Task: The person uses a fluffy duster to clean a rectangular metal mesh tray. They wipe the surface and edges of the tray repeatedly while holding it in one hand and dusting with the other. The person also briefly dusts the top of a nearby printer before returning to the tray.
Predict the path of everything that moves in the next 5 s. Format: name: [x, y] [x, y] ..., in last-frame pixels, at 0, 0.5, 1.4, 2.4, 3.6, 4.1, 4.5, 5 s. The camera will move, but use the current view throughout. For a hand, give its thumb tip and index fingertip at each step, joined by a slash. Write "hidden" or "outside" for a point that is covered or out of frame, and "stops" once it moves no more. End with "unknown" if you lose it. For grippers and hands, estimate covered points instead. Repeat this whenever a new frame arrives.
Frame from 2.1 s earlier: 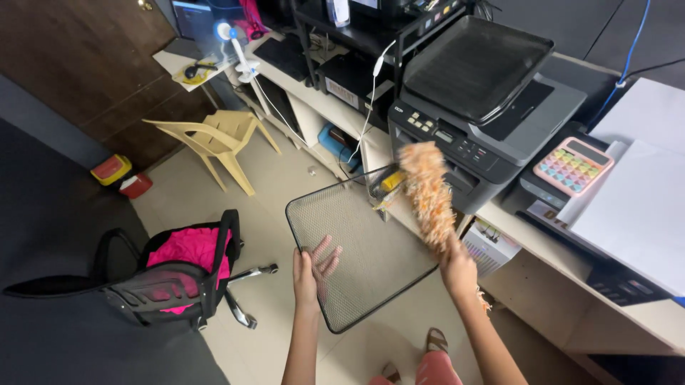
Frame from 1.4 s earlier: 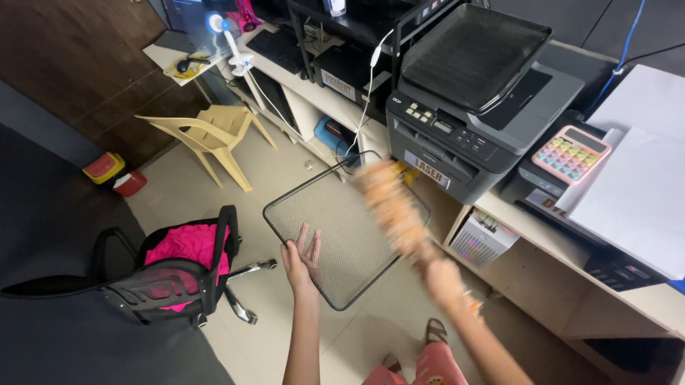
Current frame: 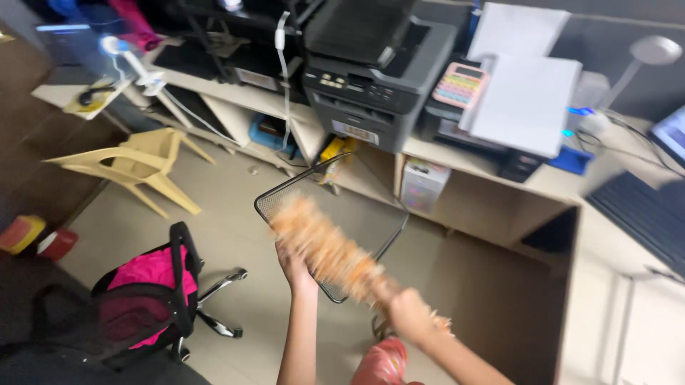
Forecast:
orange and white fluffy duster: [334, 257] [448, 257] [499, 334] [596, 164] [435, 87] [429, 85] [429, 80] outside
black metal mesh tray: [334, 222] [396, 282] [467, 274] [536, 75] [525, 73] stops
black metal mesh tray: [359, 24] [359, 24] [359, 24] [359, 24] [359, 24] [371, 17] [373, 9] [370, 11]
left hand: [280, 240]/[288, 224] [345, 266]/[349, 270] [457, 309]/[460, 294] [524, 117]/[533, 117] [394, 48]/[393, 44] [393, 41]/[392, 33] [395, 20]/[393, 9] [389, 26]/[388, 15]
right hand: [389, 303]/[367, 276] [463, 306]/[464, 286] [491, 354]/[493, 342] [586, 192]/[586, 188] [447, 111]/[445, 108] [430, 111]/[433, 108] [426, 104]/[431, 103] [399, 16]/[402, 17]

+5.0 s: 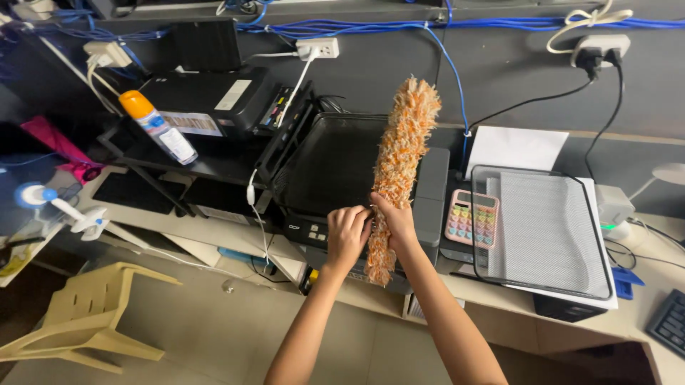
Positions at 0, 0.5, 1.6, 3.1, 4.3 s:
orange and white fluffy duster: [398, 166] [426, 175] outside [374, 331] outside
black metal mesh tray: [334, 169] [342, 164] outside outside outside
left hand: [370, 221]/[367, 211] [337, 228]/[346, 214] outside outside outside
right hand: [376, 196]/[379, 192] [389, 223]/[388, 208] outside [384, 382]/[389, 352] outside

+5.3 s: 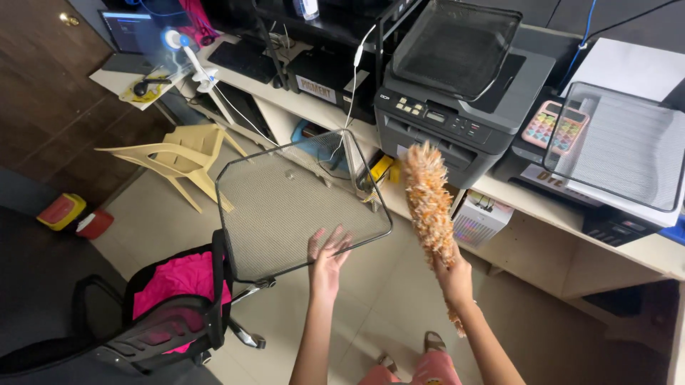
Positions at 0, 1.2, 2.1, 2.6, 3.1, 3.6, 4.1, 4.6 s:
orange and white fluffy duster: [432, 216] [464, 191] [441, 205] [426, 206] [373, 244] [449, 209] [418, 224] [412, 222]
black metal mesh tray: [302, 205] [351, 208] [334, 204] [329, 215] [337, 213] [353, 214] [339, 205] [326, 188]
left hand: [331, 247]/[322, 230] [336, 266]/[346, 244] [361, 274]/[350, 238] [343, 288]/[341, 248] [337, 290]/[340, 253] [331, 282]/[340, 253] [371, 260]/[361, 235] [362, 261]/[352, 232]
right hand: [434, 253]/[441, 241] [456, 222]/[463, 218] [421, 248]/[431, 232] [431, 252]/[441, 235] [418, 289]/[417, 275] [439, 239]/[440, 238] [403, 257]/[398, 256] [424, 269]/[433, 249]

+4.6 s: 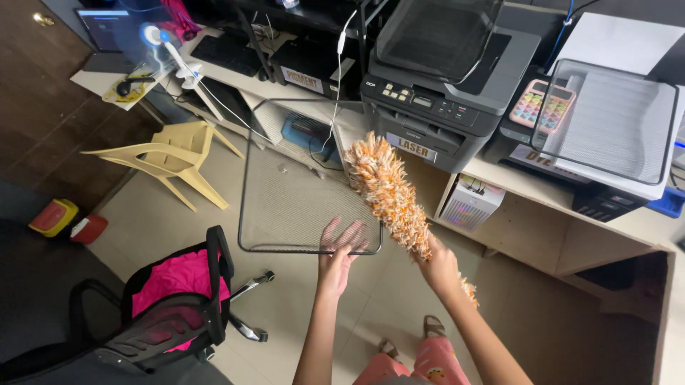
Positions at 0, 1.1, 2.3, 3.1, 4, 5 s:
orange and white fluffy duster: [398, 206] [368, 235] [421, 224] [370, 225] [444, 195] [410, 215]
black metal mesh tray: [310, 176] [320, 202] [325, 221] [306, 208] [343, 199] [294, 182]
left hand: [349, 246]/[338, 219] [329, 275]/[331, 246] [348, 257]/[361, 224] [329, 250]/[332, 226] [353, 258]/[347, 226] [328, 249]/[319, 218]
right hand: [412, 252]/[420, 232] [420, 275]/[421, 272] [398, 230]/[397, 232] [405, 272]/[413, 245] [405, 234]/[398, 228] [431, 270]/[427, 243]

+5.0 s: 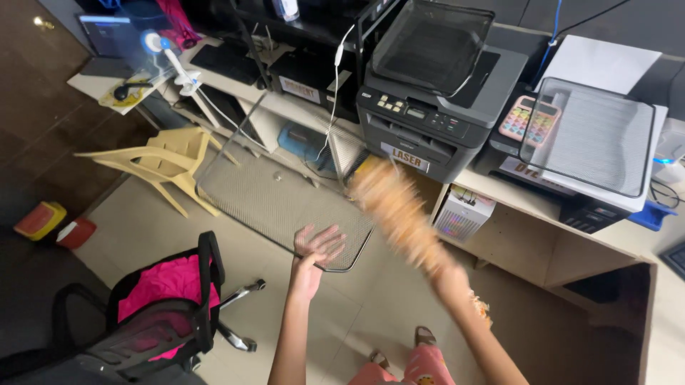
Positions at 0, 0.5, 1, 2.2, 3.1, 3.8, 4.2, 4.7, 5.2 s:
orange and white fluffy duster: [405, 225] [364, 228] [366, 258] [342, 228] [359, 200] [407, 212] [370, 209] [409, 193] [411, 187]
black metal mesh tray: [291, 187] [351, 157] [351, 129] [353, 158] [364, 192] [342, 177] [359, 181] [372, 195] [379, 197]
left hand: [322, 256]/[314, 224] [319, 214]/[322, 201] [302, 196]/[311, 173] [310, 207]/[321, 194] [325, 225]/[324, 213] [319, 217]/[324, 206] [324, 216]/[327, 204] [336, 224]/[340, 216] [341, 222]/[339, 207]
right hand: [423, 280]/[420, 254] [403, 275]/[396, 250] [402, 308]/[392, 275] [361, 282]/[365, 252] [390, 249]/[391, 221] [418, 256]/[422, 236] [395, 251]/[397, 231] [415, 231]/[415, 218] [415, 233]/[418, 219]

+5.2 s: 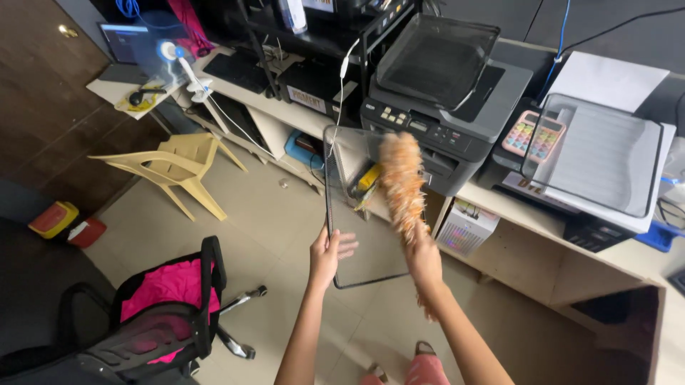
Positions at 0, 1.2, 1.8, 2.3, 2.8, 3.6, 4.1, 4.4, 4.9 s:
orange and white fluffy duster: [407, 198] [440, 173] [442, 143] [467, 129] [471, 147] [425, 206] [368, 232] [398, 181] [401, 267]
black metal mesh tray: [375, 207] [379, 167] [396, 215] [372, 191] [371, 173] [324, 139] [375, 171] [410, 225] [394, 232]
left hand: [337, 232]/[335, 217] [334, 178]/[332, 164] [357, 201]/[358, 190] [437, 235]/[438, 238] [358, 212]/[359, 194] [304, 202]/[316, 180] [332, 210]/[347, 191] [352, 215]/[357, 209] [344, 197]/[361, 198]
right hand: [411, 244]/[414, 230] [461, 207]/[469, 187] [450, 180]/[445, 164] [450, 171]/[456, 153] [452, 184]/[457, 170] [440, 240]/[441, 213] [388, 265]/[384, 235] [406, 226]/[409, 197] [431, 267]/[407, 259]

